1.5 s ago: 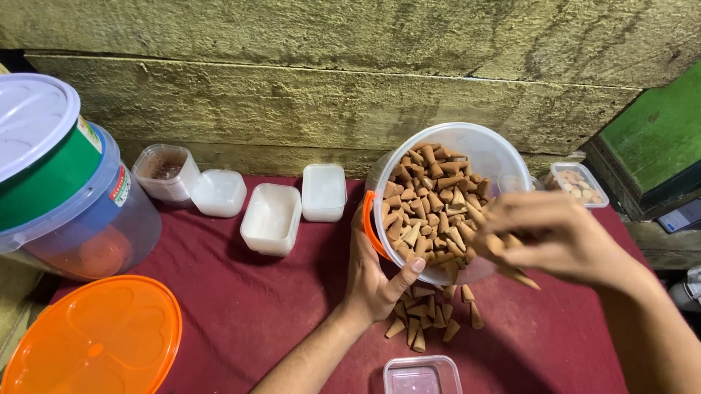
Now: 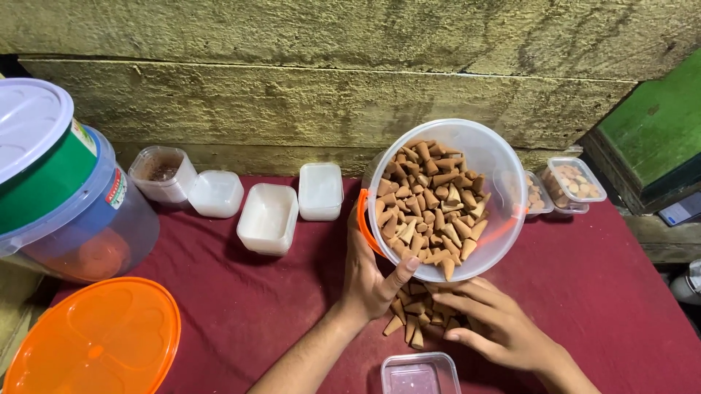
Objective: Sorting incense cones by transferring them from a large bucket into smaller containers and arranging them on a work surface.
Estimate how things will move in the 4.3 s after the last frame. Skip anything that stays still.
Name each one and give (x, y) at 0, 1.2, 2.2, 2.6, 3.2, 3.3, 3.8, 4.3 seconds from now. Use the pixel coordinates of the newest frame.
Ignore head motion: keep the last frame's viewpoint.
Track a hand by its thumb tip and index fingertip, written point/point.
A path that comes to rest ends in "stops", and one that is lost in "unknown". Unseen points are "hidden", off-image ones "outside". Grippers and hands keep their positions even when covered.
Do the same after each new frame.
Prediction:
handful of incense cones: hidden hidden (449, 207) (448, 208) (470, 197) (484, 199) (464, 321) (449, 314)
right hand: (450, 334)/(435, 298) (450, 237)/(447, 198) (445, 231)/(443, 203) (433, 218)/(446, 211) (454, 209)/(451, 195) (461, 208)/(460, 200) (451, 328)/(445, 323) (436, 328)/(436, 298)

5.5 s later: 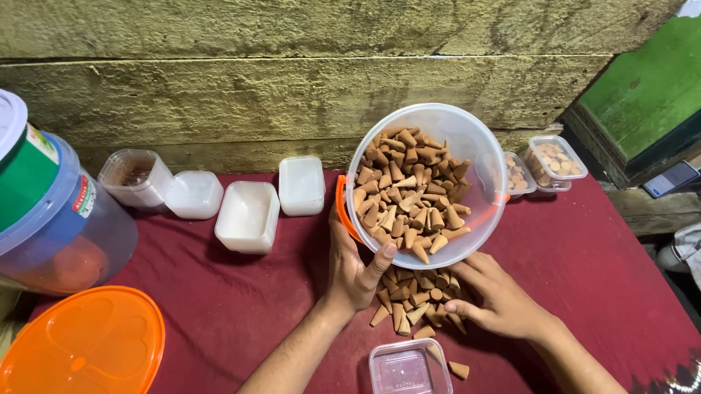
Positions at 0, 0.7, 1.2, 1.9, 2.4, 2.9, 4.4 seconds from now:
clear bucket with orange handle: (425, 186) (424, 187) (423, 187) (424, 188) (425, 188) (429, 181) (403, 160)
left hand: (391, 247)/(344, 183) (394, 248)/(348, 183) (393, 248)/(347, 186) (395, 247)/(347, 183) (394, 249)/(344, 181) (409, 250)/(377, 194) (422, 260)/(431, 242)
right hand: (449, 306)/(440, 259) (448, 382)/(449, 362) (439, 357)/(449, 351) (438, 341)/(409, 251) (480, 243)/(486, 219) (475, 222)/(506, 168) (452, 265)/(446, 254)

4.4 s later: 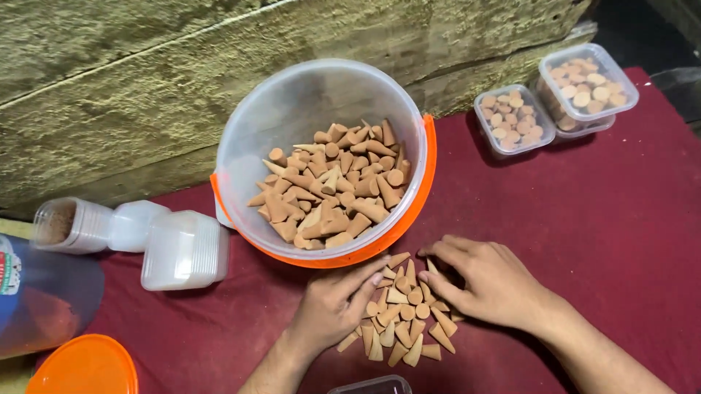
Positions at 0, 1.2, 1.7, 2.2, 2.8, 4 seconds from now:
brown incense cone: hidden (440, 264) (430, 262) (458, 244) (457, 234) (457, 234)
right hand: (424, 274)/(423, 255) (446, 235)/(453, 222) (453, 267)/(439, 268) (471, 253)/(466, 241) (468, 234)/(465, 228) (468, 249)/(466, 213)

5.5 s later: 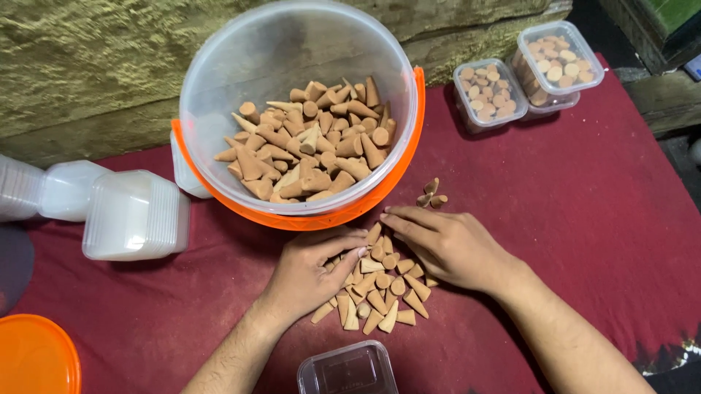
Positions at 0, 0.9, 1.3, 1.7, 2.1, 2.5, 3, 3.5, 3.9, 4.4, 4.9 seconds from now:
brown incense cone: (375, 232) (396, 200) (406, 190) (408, 196) (409, 194) (411, 192) (411, 192) (411, 192) hidden hidden hidden
left hand: (358, 247)/(371, 242) (361, 249)/(371, 242) (362, 252)/(368, 240) (361, 248)/(368, 239) (360, 248)/(368, 240) (363, 259)/(368, 233) (369, 266)/(381, 257) (366, 259)/(377, 256) (366, 256)/(368, 246) (344, 243)/(363, 235) (359, 252)/(362, 238)
right hand: (407, 234)/(387, 222) (415, 212)/(408, 210) (423, 195)/(420, 194) (424, 192)/(417, 193) (423, 199)/(416, 192) (410, 239)/(381, 233) (406, 237)/(386, 235) (412, 225)/(394, 229) (415, 206)/(407, 202) (416, 205)/(399, 202) (390, 254)/(388, 240)

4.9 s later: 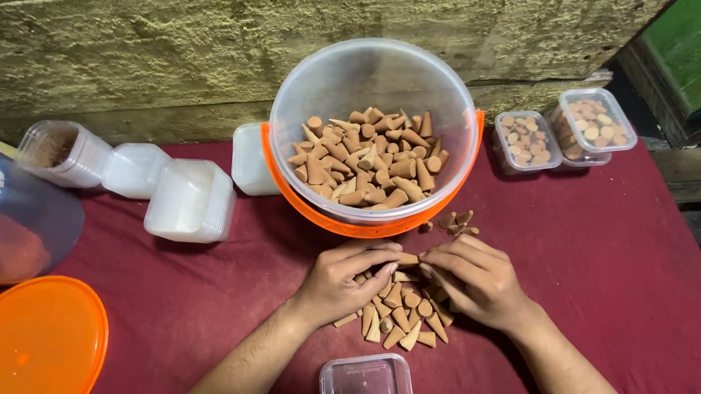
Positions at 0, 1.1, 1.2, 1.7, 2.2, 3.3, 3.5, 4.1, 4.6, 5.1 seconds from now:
brown incense cone: hidden (423, 264) (423, 264) (425, 261) (491, 222) (485, 216) (485, 216) hidden hidden hidden
brown incense cone: hidden hidden hidden hidden hidden (408, 260) (413, 266) (445, 235) (442, 234) (440, 230)
left hand: (394, 266)/(400, 253) (392, 265)/(404, 258) (393, 264)/(405, 257) (396, 269)/(402, 256) (378, 259)/(403, 249) (403, 266)/(406, 251) (409, 270)/(409, 258) (382, 264)/(406, 245) (385, 265)/(407, 253) (396, 266)/(411, 251)
right hand: (423, 272)/(424, 259) (449, 217)/(440, 209) (449, 217)/(440, 211) (418, 277)/(430, 265) (494, 228)/(493, 219) (423, 282)/(420, 255) (419, 280)/(425, 268) (452, 241)/(459, 227) (452, 236)/(458, 224) (452, 235)/(452, 223)

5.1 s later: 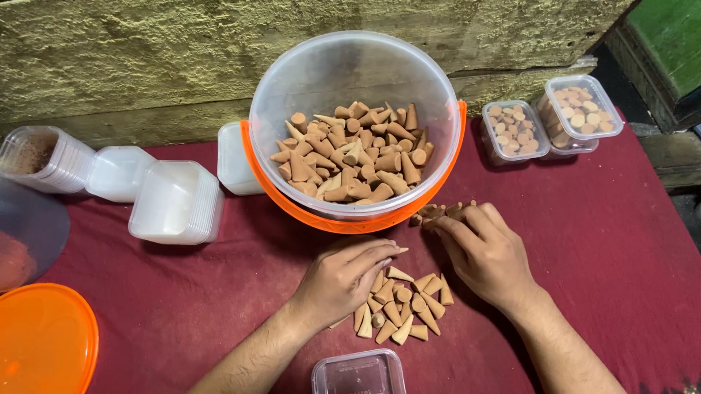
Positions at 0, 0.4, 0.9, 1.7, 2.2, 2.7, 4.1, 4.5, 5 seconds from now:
pale incense cone: (400, 250) (399, 254) (406, 231) hidden hidden hidden hidden hidden hidden
brown incense cone: hidden hidden hidden hidden hidden hidden hidden (436, 272) (424, 243)
left hand: (385, 262)/(399, 247) (390, 261)/(395, 252) (385, 263)/(379, 245) (370, 262)/(382, 249) (360, 252)/(386, 242) (378, 260)/(388, 244) (404, 253)/(404, 242) (408, 277)/(411, 267) (364, 278)/(402, 266)
right hand: (440, 229)/(440, 217) (409, 273)/(406, 251) (428, 238)/(422, 234) (425, 240)/(419, 228) (425, 297)/(415, 284) (439, 295)/(422, 283) (481, 235)/(479, 228) (442, 298)/(444, 281) (430, 261)/(429, 248)

